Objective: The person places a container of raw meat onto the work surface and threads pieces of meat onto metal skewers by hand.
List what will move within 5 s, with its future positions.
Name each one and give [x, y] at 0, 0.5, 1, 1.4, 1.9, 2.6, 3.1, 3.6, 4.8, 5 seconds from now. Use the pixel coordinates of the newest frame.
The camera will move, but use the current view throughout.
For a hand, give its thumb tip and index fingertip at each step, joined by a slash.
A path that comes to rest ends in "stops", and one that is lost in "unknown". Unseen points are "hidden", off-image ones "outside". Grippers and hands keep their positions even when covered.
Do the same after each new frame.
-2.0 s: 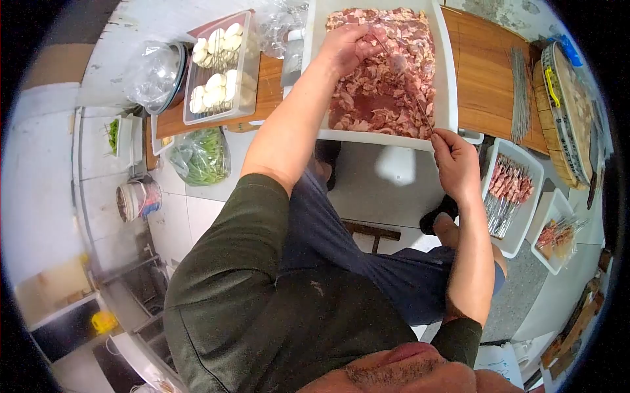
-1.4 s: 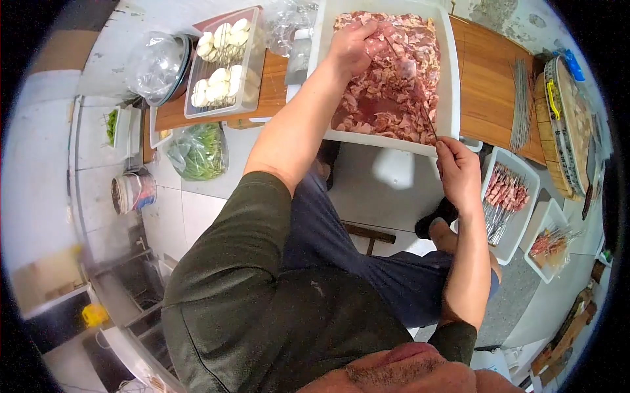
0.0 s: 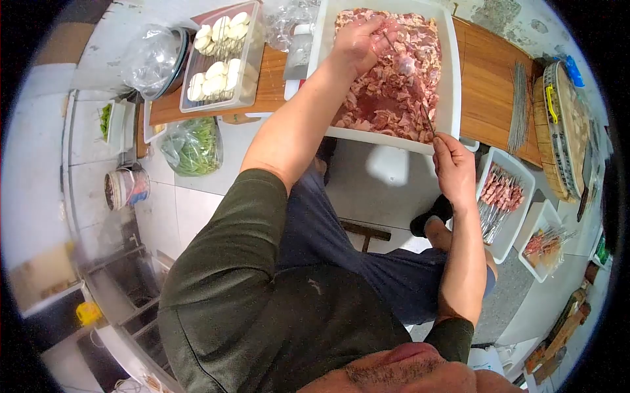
metal skewer: [416, 90] [417, 89] [419, 87] [419, 86] [420, 83] [415, 80] [416, 77] [417, 76] [414, 76] [412, 82]
piece of raw meat: [379, 43] [382, 43] [391, 45] [391, 36] [398, 38] [395, 35] [399, 44] [399, 42] [395, 42] [392, 43]
left hand: [376, 18]/[380, 17] [381, 18]/[383, 18] [390, 26]/[394, 27] [389, 23]/[397, 27] [397, 33]/[395, 30] [392, 27]/[390, 27] [398, 34]/[400, 34] [397, 32]/[397, 34] [390, 31]/[393, 34] [388, 32]/[391, 33]
right hand: [436, 142]/[430, 140] [434, 140]/[428, 138] [433, 138]/[429, 133] [433, 136]/[428, 134] [433, 133]/[427, 129] [427, 124]/[422, 119] [425, 117]/[420, 114] [427, 115]/[421, 114] [423, 116]/[417, 118] [426, 120]/[420, 121]

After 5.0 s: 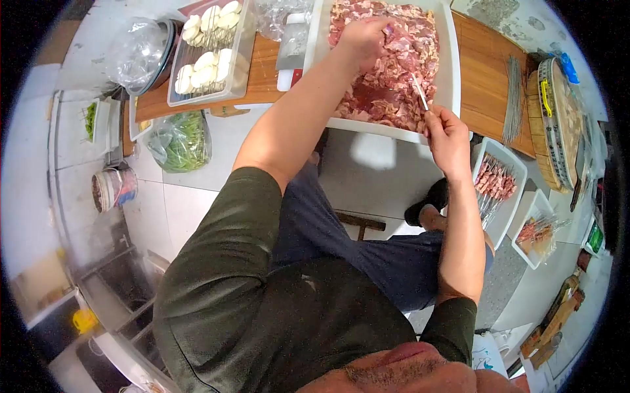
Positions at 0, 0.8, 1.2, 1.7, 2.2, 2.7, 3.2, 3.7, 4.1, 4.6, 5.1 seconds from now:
metal skewer: [413, 73] [432, 107] stops
metal skewer: hidden hidden hidden [462, 66] [476, 86] [431, 72] [415, 49] [413, 56] [412, 60] [413, 60] [408, 72]
piece of raw meat: hidden hidden hidden hidden hidden [401, 40] [400, 34] [393, 26] [392, 28] [394, 28] [403, 34]
left hand: [389, 22]/[391, 23] [371, 64]/[369, 60] [378, 49]/[373, 44] [394, 38]/[389, 42] [386, 51]/[377, 49] [402, 26]/[415, 27] [403, 21]/[405, 21] [398, 16]/[404, 14] [393, 15]/[398, 14] [391, 12]/[400, 14] [398, 19]/[402, 19]
right hand: [428, 112]/[421, 112] [455, 138]/[460, 139] [472, 114]/[477, 118] [458, 90]/[462, 97] [482, 124]/[480, 122] [456, 134]/[451, 129] [438, 116]/[432, 106] [433, 122]/[428, 111] [430, 121]/[423, 114] [430, 113]/[422, 106] [423, 119]/[418, 113]

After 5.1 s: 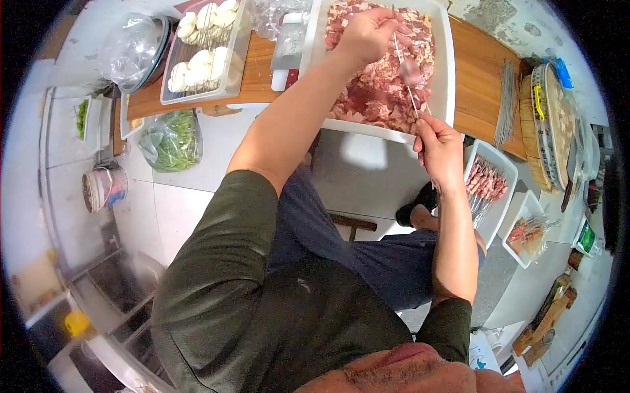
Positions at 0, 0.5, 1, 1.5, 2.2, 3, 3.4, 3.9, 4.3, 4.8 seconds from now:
metal skewer: [405, 75] [442, 86] [449, 92] [419, 84] [412, 80] stops
piece of raw meat: hidden hidden [380, 53] [375, 40] [375, 31] [372, 29] [373, 30] [372, 31] [369, 28] [375, 28]
left hand: [397, 23]/[401, 23] [363, 79]/[358, 72] [386, 56]/[385, 59] [373, 16]/[386, 17] [379, 15]/[381, 13] [371, 9]/[379, 9] [376, 13]/[385, 11] [371, 6]/[378, 8] [367, 5]/[371, 4] [373, 7]/[377, 7]
right hand: [419, 122]/[413, 116] [445, 116]/[437, 110] [452, 123]/[443, 116] [437, 139]/[433, 132] [433, 141]/[430, 133] [434, 138]/[430, 131] [433, 135]/[428, 129] stops

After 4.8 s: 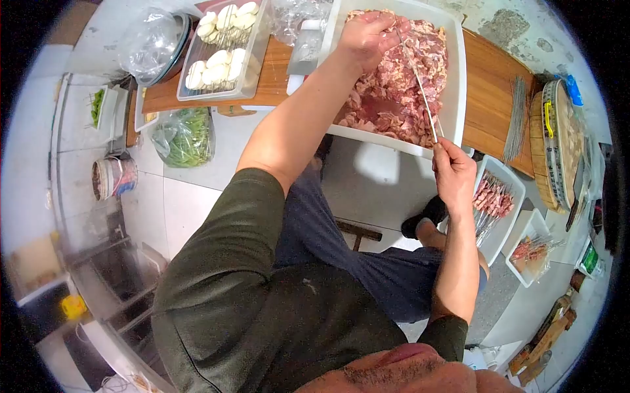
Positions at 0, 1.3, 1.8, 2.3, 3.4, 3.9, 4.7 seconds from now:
metal skewer: [421, 88] [422, 90] [426, 88] [449, 96] [446, 99] [432, 94] [424, 96]
piece of raw meat: [390, 39] [393, 40] [417, 49] hidden hidden hidden hidden
left hand: [389, 18]/[392, 18] [393, 19]/[402, 26] [408, 29]/[416, 37] [362, 66]/[360, 65] [391, 28]/[398, 33] [390, 29]/[399, 30] [389, 23]/[396, 26]
right hand: [438, 146]/[435, 140] [438, 145]/[436, 138] [435, 135]/[434, 129] [452, 127]/[448, 121] [454, 146]/[452, 138] [446, 146]/[444, 139] [439, 147]/[437, 141]

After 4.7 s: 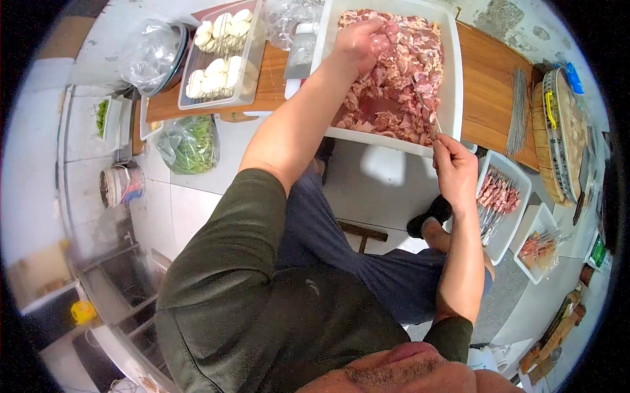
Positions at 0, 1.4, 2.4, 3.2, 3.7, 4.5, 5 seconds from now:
piece of raw meat: [381, 41] [386, 38] [392, 37] [398, 38] [385, 31] [384, 27] [388, 32]
right hand: [436, 144]/[434, 138] [426, 141]/[425, 134] [430, 139]/[423, 133] stops

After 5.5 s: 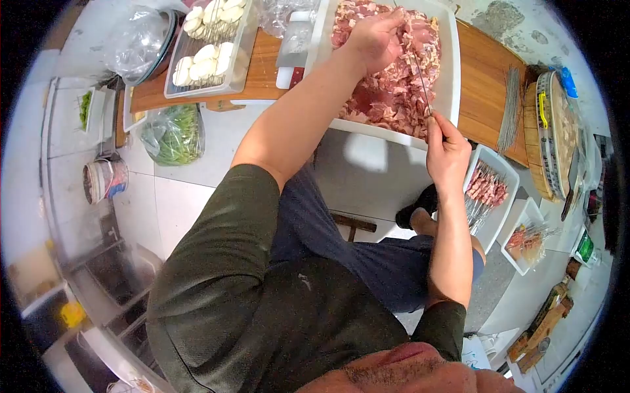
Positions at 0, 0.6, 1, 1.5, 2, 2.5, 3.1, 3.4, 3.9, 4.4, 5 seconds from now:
metal skewer: [421, 77] [421, 77] [418, 75] [417, 75] [419, 77] [420, 78] [424, 73] [423, 74] [424, 75] [463, 85] [474, 100]
piece of raw meat: [404, 29] [401, 31] [402, 30] [397, 27] [395, 25] [400, 26] [412, 34] [411, 38] [415, 43] [462, 47] [475, 59]
left hand: [399, 19]/[409, 21] [390, 12]/[405, 14] [402, 25]/[402, 24] [390, 13]/[395, 10] [382, 3]/[396, 4] [400, 13]/[405, 15] [406, 21]/[409, 24] [409, 24]/[411, 28] [415, 30]/[417, 29] [382, 57]/[378, 49] [380, 59]/[371, 59]
right hand: [431, 123]/[433, 112] [433, 125]/[435, 116] [430, 123]/[429, 119] [428, 124]/[426, 120] [431, 128]/[430, 123] [429, 129]/[431, 122] [431, 118]/[425, 114] [428, 120]/[425, 117] [427, 113]/[425, 108] [463, 115]/[456, 111] [472, 125]/[469, 120]

